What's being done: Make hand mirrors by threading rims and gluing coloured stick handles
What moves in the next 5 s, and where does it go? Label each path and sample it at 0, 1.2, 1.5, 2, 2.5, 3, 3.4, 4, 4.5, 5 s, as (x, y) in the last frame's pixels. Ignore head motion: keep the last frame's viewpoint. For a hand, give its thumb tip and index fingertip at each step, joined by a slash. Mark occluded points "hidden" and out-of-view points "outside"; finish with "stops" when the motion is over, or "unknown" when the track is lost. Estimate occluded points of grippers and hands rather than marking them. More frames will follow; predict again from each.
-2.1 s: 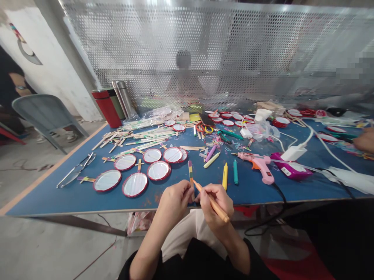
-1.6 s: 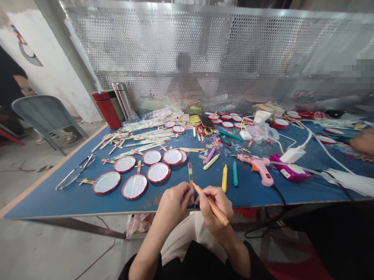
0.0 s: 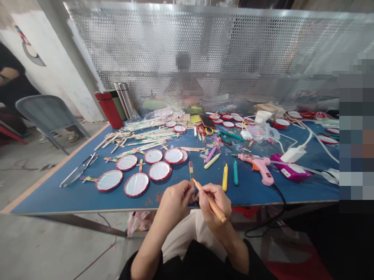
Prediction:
colour-striped wooden stick: (192, 174) (191, 175) (192, 174) (191, 175) (192, 176) (191, 175) (191, 176) (188, 173) (189, 173) (185, 170)
orange marker: (209, 200) (209, 201) (210, 201) (208, 201) (213, 200) (210, 199) (213, 202) (209, 193) (206, 193) (204, 192)
left hand: (193, 188)/(192, 199) (192, 189)/(191, 199) (193, 188)/(191, 199) (193, 188)/(190, 199) (192, 189)/(192, 199) (193, 188)/(191, 199) (193, 189)/(192, 199) (190, 184)/(188, 194) (191, 185)/(191, 193) (189, 181)/(187, 188)
right hand: (203, 192)/(202, 193) (203, 192)/(202, 193) (204, 192)/(202, 194) (202, 193)/(201, 193) (206, 191)/(205, 192) (203, 191)/(203, 192) (206, 192)/(205, 195) (195, 190)/(197, 184) (196, 190)/(195, 189) (200, 188)/(195, 181)

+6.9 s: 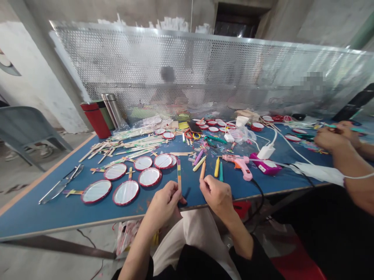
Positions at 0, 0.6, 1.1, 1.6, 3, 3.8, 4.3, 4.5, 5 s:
colour-striped wooden stick: (179, 175) (179, 175) (181, 175) (187, 176) stops
pink hot glue gun: (240, 163) (240, 163) (240, 163) (240, 163) (240, 163) (243, 162) (250, 162) (238, 167) (230, 172)
left hand: (181, 189)/(181, 195) (183, 189)/(182, 195) (183, 189)/(183, 194) (187, 190)/(186, 198) (196, 211)/(196, 186) (191, 204)/(195, 187) stops
right hand: (203, 178)/(205, 189) (202, 179)/(205, 190) (202, 179)/(204, 190) (188, 183)/(186, 188) (207, 169)/(210, 174) (243, 160)/(242, 158) (237, 166)/(235, 166) (226, 178)/(232, 181) (223, 180)/(223, 181)

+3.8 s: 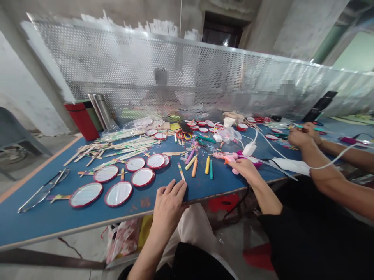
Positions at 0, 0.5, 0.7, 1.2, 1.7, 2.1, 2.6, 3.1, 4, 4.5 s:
pink hot glue gun: (230, 159) (236, 158) (225, 163) (218, 168) (219, 167) (218, 168) (210, 167) (205, 172) (200, 175) (199, 175)
right hand: (230, 157)/(229, 155) (224, 162)/(223, 163) (215, 173)/(220, 176) (213, 174)/(213, 176) (210, 173)/(210, 168) (207, 176)/(208, 172) (206, 170)/(202, 168) (203, 174)/(198, 179) (197, 179)/(200, 190) (196, 178)/(200, 190)

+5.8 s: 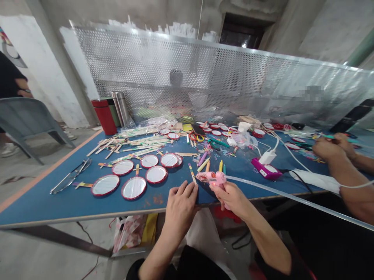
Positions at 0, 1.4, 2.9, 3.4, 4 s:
right hand: (210, 185)/(219, 199) (211, 186)/(221, 201) (213, 189)/(216, 201) (213, 190)/(215, 202) (214, 191)/(212, 198)

